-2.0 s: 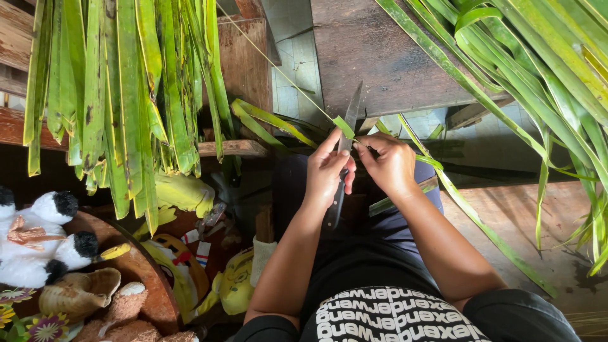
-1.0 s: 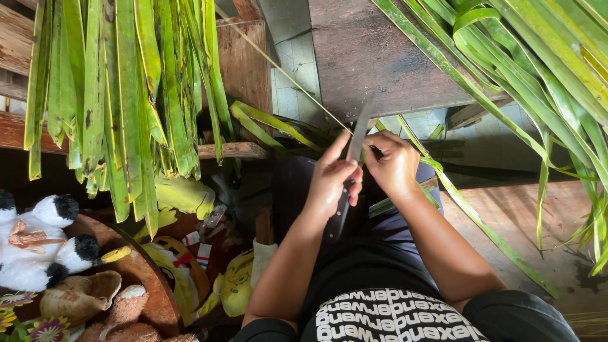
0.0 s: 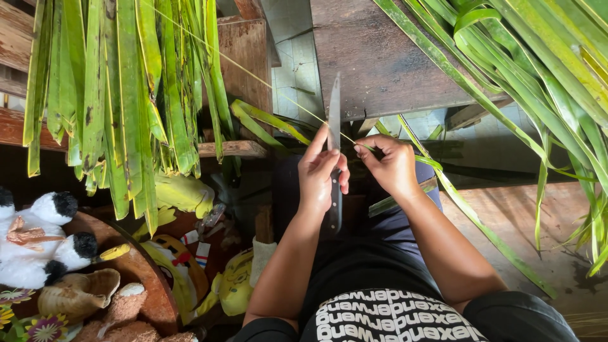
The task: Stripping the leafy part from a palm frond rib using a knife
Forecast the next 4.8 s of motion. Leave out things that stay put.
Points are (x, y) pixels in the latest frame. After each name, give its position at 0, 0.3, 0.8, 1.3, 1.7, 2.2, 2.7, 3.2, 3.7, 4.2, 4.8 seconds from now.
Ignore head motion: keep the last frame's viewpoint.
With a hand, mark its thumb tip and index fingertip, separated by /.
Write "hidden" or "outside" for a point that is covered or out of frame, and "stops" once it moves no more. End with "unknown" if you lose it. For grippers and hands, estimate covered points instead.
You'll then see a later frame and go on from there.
black-handled knife: (334, 148) (333, 148) (340, 152) (348, 158) (337, 153) (334, 154) (353, 165) (353, 167) (351, 162) (353, 160) (343, 151)
thin palm frond rib with leaf remnants: (290, 100) (290, 96) (299, 94) (303, 99) (298, 103) (293, 108) (296, 111) (294, 116) (296, 111) (301, 103) (301, 101)
left hand: (336, 152)/(324, 124) (334, 153)/(321, 123) (343, 157)/(331, 125) (351, 162)/(342, 130) (339, 158)/(330, 128) (336, 161)/(325, 130) (352, 173)/(350, 138) (351, 171)/(347, 139) (353, 165)/(348, 137) (353, 166)/(349, 134) (346, 156)/(340, 131)

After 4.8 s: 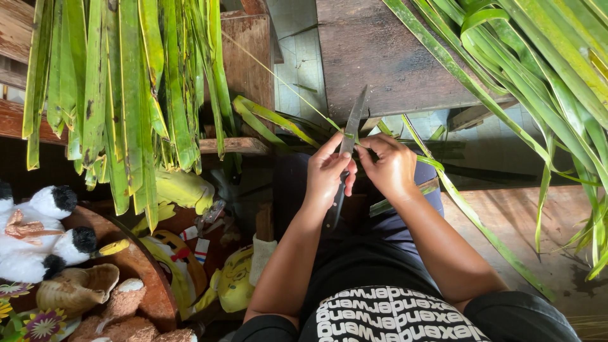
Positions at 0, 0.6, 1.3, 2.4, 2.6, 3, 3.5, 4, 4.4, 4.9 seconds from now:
black-handled knife: (346, 150) (349, 155) (356, 158) (333, 147) (350, 153) (341, 146) (350, 158) (343, 152) (333, 147) (327, 146)
thin palm frond rib with leaf remnants: (304, 99) (304, 96) (312, 92) (298, 106) (306, 99) (309, 80) (308, 96) (303, 99) (316, 76) (311, 92)
left hand: (348, 155)/(343, 130) (352, 159)/(345, 131) (358, 162)/(351, 127) (335, 150)/(324, 119) (352, 157)/(346, 123) (341, 150)/(337, 116) (350, 162)/(349, 129) (344, 158)/(337, 124) (334, 151)/(320, 118) (329, 149)/(311, 118)
right hand: (359, 149)/(360, 149) (361, 150)/(364, 142) (369, 144)/(368, 140) (368, 139)/(370, 142) (368, 140)/(368, 138) (360, 151)/(357, 147) (365, 142)/(365, 141) (368, 141)/(366, 141) (370, 140)/(364, 144) (361, 143)/(360, 142)

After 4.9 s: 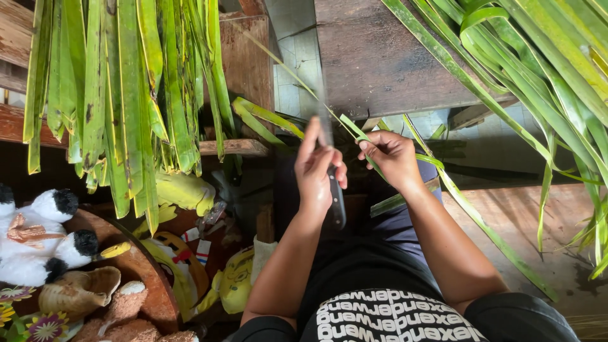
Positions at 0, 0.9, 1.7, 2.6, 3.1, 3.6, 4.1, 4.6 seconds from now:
black-handled knife: (328, 146) (357, 164) (356, 164) (356, 159) (351, 150) (347, 147) (341, 146) (348, 152)
thin palm frond rib with leaf remnants: (312, 92) (308, 94) (303, 107) (310, 91) (309, 90) (311, 88) (307, 87) (309, 92)
left hand: (329, 149)/(312, 119) (356, 170)/(352, 134) (356, 167)/(354, 137) (359, 163)/(354, 132) (349, 154)/(345, 130) (349, 150)/(342, 123) (344, 148)/(337, 118) (350, 154)/(342, 122)

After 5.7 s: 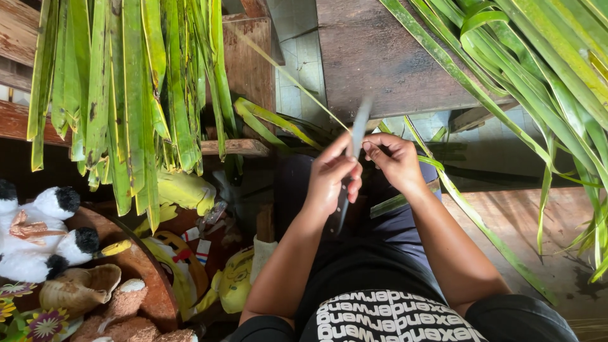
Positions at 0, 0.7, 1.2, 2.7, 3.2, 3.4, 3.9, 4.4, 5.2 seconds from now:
black-handled knife: (352, 158) (354, 159) (339, 148) (357, 164) (358, 164) (358, 163) (355, 162) (354, 164) (351, 153)
thin palm frond rib with leaf remnants: (311, 96) (310, 99) (303, 95) (312, 90) (316, 87) stops
left hand: (353, 160)/(349, 129) (358, 162)/(353, 132) (340, 153)/(332, 122) (357, 171)/(356, 137) (357, 172)/(360, 139) (356, 171)/(360, 140) (354, 169)/(359, 141) (349, 170)/(360, 142) (352, 161)/(354, 131)
right hand: (367, 147)/(361, 143) (364, 147)/(360, 144) (357, 155)/(352, 141) (368, 143)/(366, 153) (370, 142)/(364, 146) (370, 144)/(365, 144) (372, 145)/(365, 144) (374, 147)/(372, 153) (375, 143)/(371, 152)

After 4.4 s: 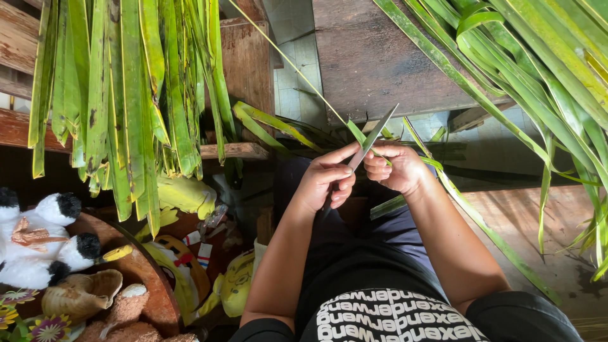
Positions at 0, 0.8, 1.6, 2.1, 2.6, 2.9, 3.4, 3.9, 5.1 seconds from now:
black-handled knife: (352, 164) (350, 154) (328, 146) (349, 155) (333, 144) (345, 154) (357, 167) (352, 168) (354, 164)
thin palm frond rib with leaf remnants: (315, 90) (317, 89) (305, 94) (306, 95) (305, 100) (308, 99) (303, 106) (299, 116) (306, 101)
left hand: (348, 171)/(358, 143) (351, 162)/(352, 132) (331, 146)/(321, 116) (351, 157)/(347, 126) (334, 144)/(328, 118) (346, 155)/(342, 126) (357, 171)/(356, 139) (354, 164)/(355, 140) (357, 166)/(354, 136)

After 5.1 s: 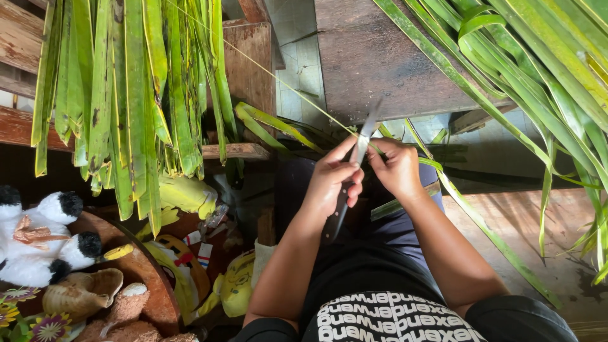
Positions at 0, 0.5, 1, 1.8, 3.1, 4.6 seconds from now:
black-handled knife: (354, 163) (340, 157) (344, 156) (349, 160) (354, 164) (350, 160)
left hand: (358, 165)/(355, 135) (341, 155)/(337, 127) (346, 158)/(339, 125) (351, 160)/(346, 128) (357, 167)/(351, 132) (353, 162)/(344, 129)
right hand: (370, 149)/(368, 154) (368, 149)/(365, 150) (369, 148)/(367, 152) (366, 150)/(359, 149) (369, 152)/(361, 154) (361, 151)/(359, 145)

